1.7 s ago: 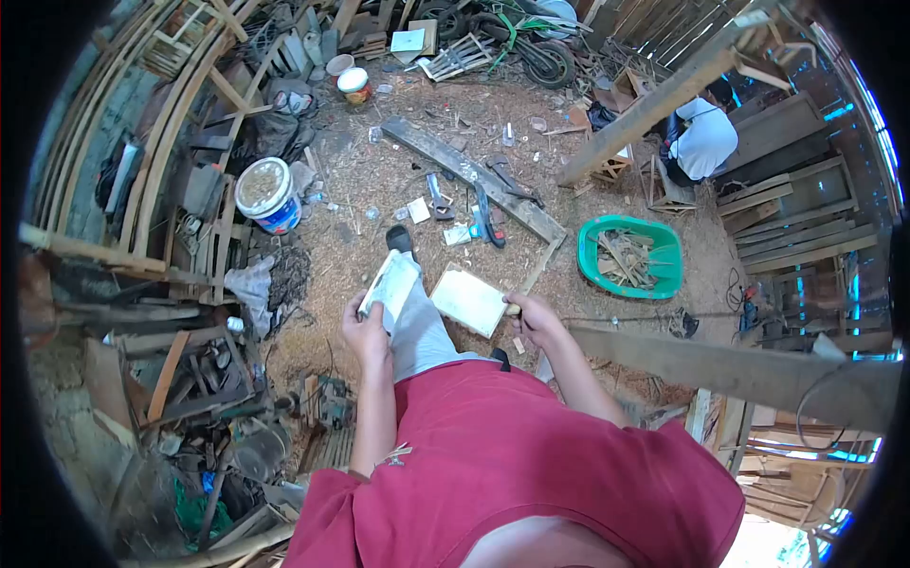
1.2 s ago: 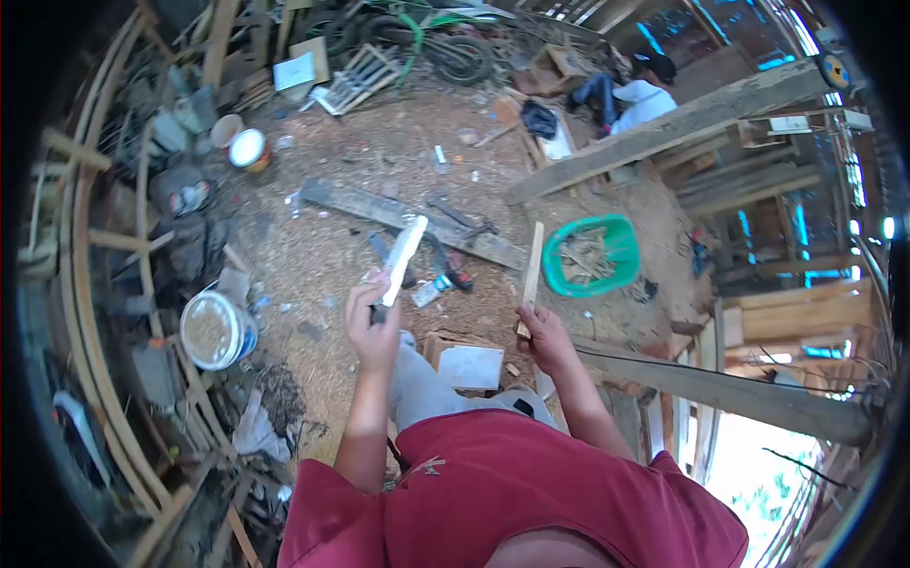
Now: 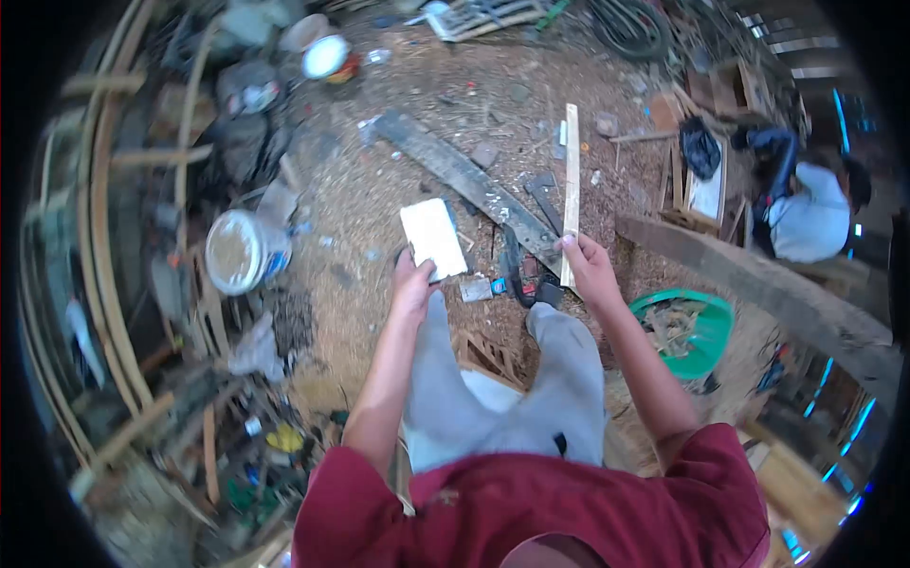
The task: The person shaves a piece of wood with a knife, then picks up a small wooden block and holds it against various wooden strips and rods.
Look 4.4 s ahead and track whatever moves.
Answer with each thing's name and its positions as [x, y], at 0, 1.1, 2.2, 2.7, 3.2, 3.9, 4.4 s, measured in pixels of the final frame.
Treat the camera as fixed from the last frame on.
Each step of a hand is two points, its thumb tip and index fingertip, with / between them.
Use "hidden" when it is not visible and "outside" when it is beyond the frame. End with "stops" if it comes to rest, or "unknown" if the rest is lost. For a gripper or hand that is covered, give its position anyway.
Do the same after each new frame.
small pale rectangular wooden board: [434, 239] [489, 212] [485, 233] [482, 229] [472, 239] [476, 268] [479, 277]
long thin wooden strip: [572, 195] [541, 178] [522, 188] [520, 186] [515, 195] [529, 229] [532, 247]
left hand: [434, 262]/[423, 242] [489, 225]/[485, 198] [482, 215]/[478, 200] [480, 209]/[474, 194] [468, 219]/[470, 209] [474, 246]/[479, 239] [481, 258]/[484, 246]
right hand: [564, 240]/[554, 249] [503, 197]/[509, 192] [493, 205]/[497, 195] [490, 203]/[495, 194] [495, 209]/[490, 203] [526, 244]/[523, 237] [536, 251]/[531, 249]

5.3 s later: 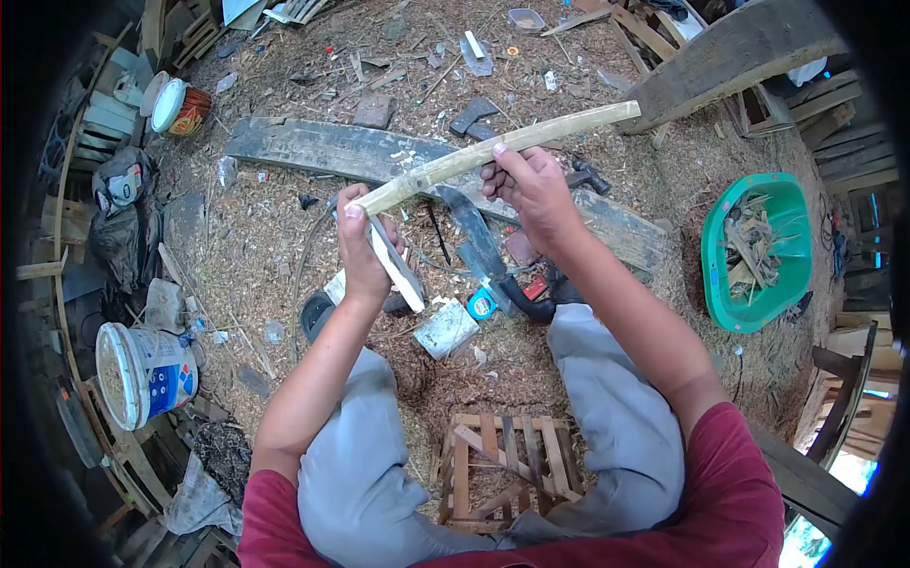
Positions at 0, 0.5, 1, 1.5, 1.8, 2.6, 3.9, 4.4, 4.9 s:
small pale rectangular wooden board: [392, 261] [396, 271] [400, 273] [408, 276] [410, 276] [416, 297] [360, 187] [402, 146] [409, 132]
long thin wooden strip: [492, 148] [495, 153] [497, 155] [504, 160] [507, 162] [523, 135] [399, 152] [381, 110] [399, 153]
left hand: [355, 203]/[373, 190] [359, 211]/[375, 199] [366, 212]/[386, 209] [379, 220]/[387, 206] [383, 221]/[390, 204] [419, 231]/[467, 264] [340, 186]/[349, 179] [383, 151]/[391, 153] [419, 198]/[416, 200]
right hand: [500, 146]/[493, 159] [503, 147]/[495, 163] [494, 156]/[486, 170] [500, 165]/[487, 180] [501, 166]/[490, 183] [478, 181]/[473, 166] [413, 173]/[414, 155] [414, 138]/[419, 130] [430, 128]/[415, 115]

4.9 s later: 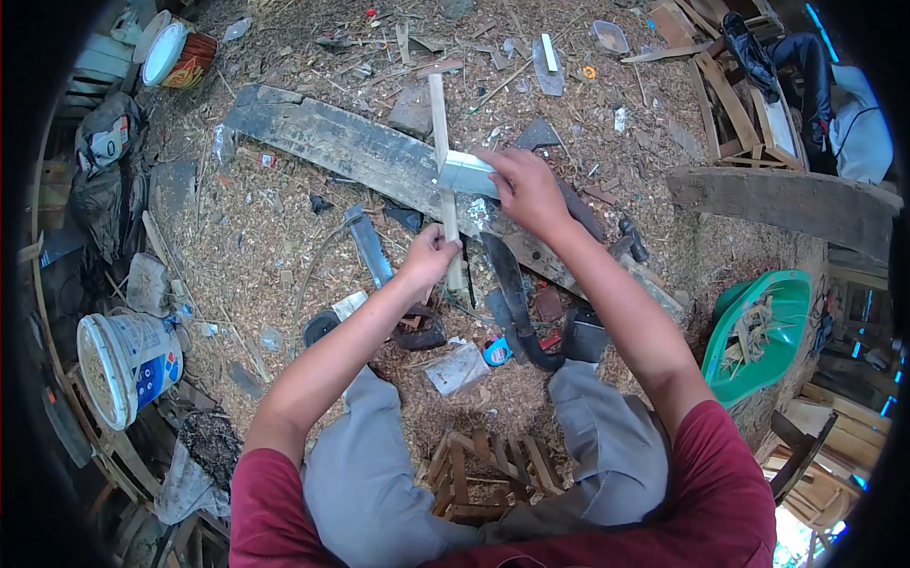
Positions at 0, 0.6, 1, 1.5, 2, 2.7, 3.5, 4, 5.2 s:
small pale rectangular wooden board: [471, 175] [459, 203] [460, 204] [466, 220] [502, 239] [524, 222] [445, 178] [431, 174] [446, 153]
long thin wooden strip: [444, 179] [437, 173] [437, 173] [438, 179] [440, 192] [392, 157] [362, 125] [358, 113] [363, 121]
left hand: [460, 241]/[454, 238] [434, 239]/[449, 230] [445, 247]/[452, 240] [444, 258]/[445, 251] [442, 286]/[443, 274] [429, 231]/[428, 223] [415, 204]/[404, 171] [410, 200]/[399, 168] [407, 187]/[371, 135]
right hand: [498, 177]/[483, 155] [491, 195]/[457, 176] [494, 198]/[458, 176] [507, 220]/[476, 195] [532, 257]/[533, 232] [549, 239]/[550, 215] [487, 176]/[470, 160] [469, 167]/[447, 149] [464, 176]/[451, 147]

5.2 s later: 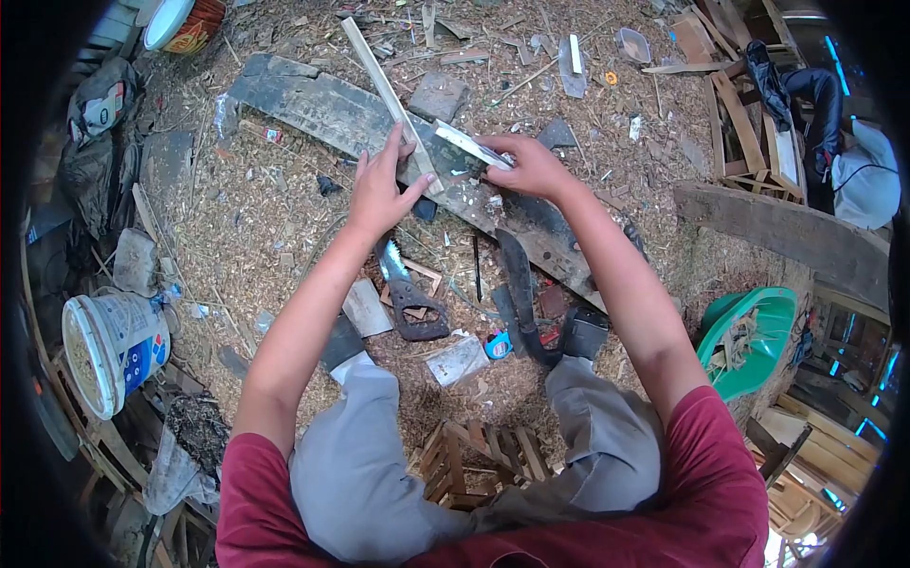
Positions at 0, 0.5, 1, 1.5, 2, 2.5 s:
small pale rectangular wooden board: [472, 146] [432, 152] [337, 160] [313, 157] [344, 172] [393, 192]
long thin wooden strip: [392, 105] [392, 104] [392, 104] [392, 104] [427, 111] [492, 157]
left hand: [430, 179]/[398, 120] [419, 172]/[410, 139] [303, 168]/[307, 156] [286, 175]/[284, 153] [322, 195]/[314, 175] [395, 248]/[394, 200]
right hand: [489, 172]/[477, 141] [466, 163]/[449, 142] [423, 169]/[422, 146] [379, 184]/[373, 186] [417, 175]/[407, 176] [506, 227]/[499, 229]

